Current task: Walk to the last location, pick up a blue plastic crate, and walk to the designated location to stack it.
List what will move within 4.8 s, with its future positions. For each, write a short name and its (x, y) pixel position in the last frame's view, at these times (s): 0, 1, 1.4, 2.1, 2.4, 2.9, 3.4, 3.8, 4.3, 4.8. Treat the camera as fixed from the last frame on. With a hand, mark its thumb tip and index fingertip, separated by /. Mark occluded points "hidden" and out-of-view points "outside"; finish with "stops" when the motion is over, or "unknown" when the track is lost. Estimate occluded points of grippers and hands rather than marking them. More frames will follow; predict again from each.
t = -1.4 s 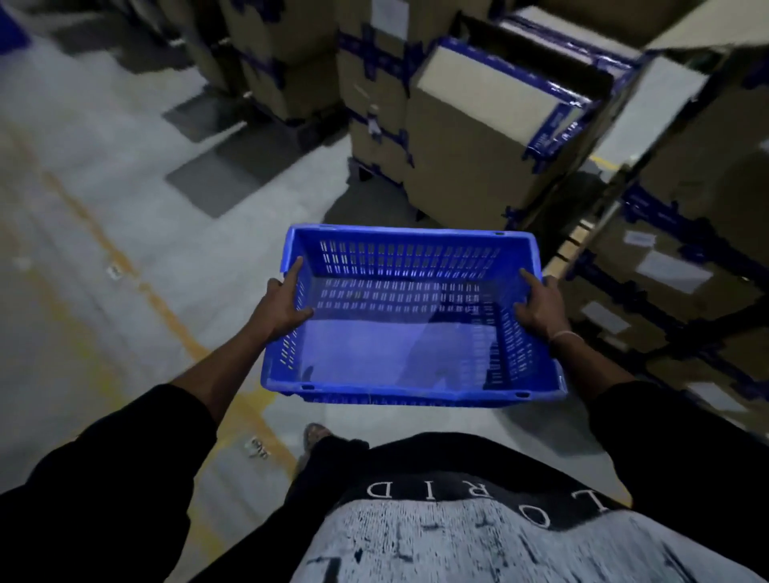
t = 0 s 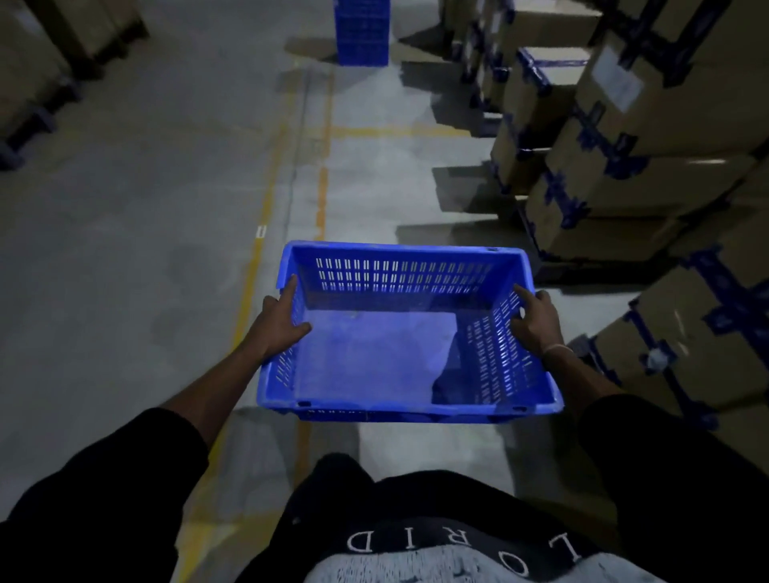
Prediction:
blue plastic crate: (408, 334) (349, 145) (358, 87) (356, 21) (359, 5) outside outside outside outside outside
left hand: (313, 325)/(291, 275) (291, 138)/(279, 110) (304, 82)/(292, 58) (313, 17)/outside outside outside outside outside outside outside
right hand: (517, 320)/(520, 291) (417, 134)/(417, 123) (416, 75)/(416, 62) (406, 13)/(407, 5) outside outside outside outside outside outside

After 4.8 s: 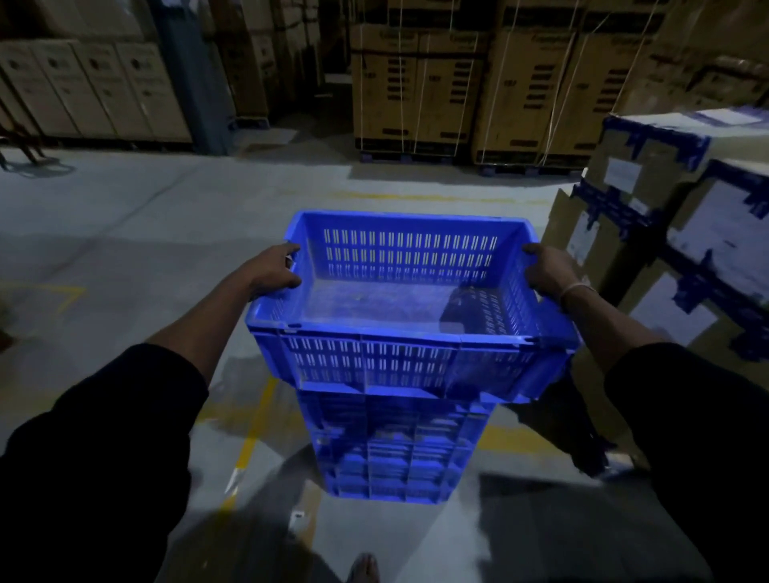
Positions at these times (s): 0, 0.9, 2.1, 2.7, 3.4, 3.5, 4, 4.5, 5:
blue plastic crate: (411, 305) (404, 284) (404, 281) (407, 276) (410, 276) (410, 276) (403, 275) (400, 271) (396, 270)
left hand: (298, 282)/(296, 246) (301, 263)/(302, 236) (383, 268)/(360, 286) (485, 300)/(434, 305) (490, 298)/(439, 302) (491, 298)/(440, 302) (369, 280)/(333, 292) (358, 262)/(339, 280) (258, 298)/(290, 307)
right hand: (533, 269)/(530, 246) (504, 250)/(507, 236) (499, 275)/(509, 247) (561, 247)/(543, 258) (559, 245)/(555, 248) (516, 237)/(516, 227) (472, 268)/(480, 281) (368, 269)/(394, 291) (363, 272)/(392, 290)

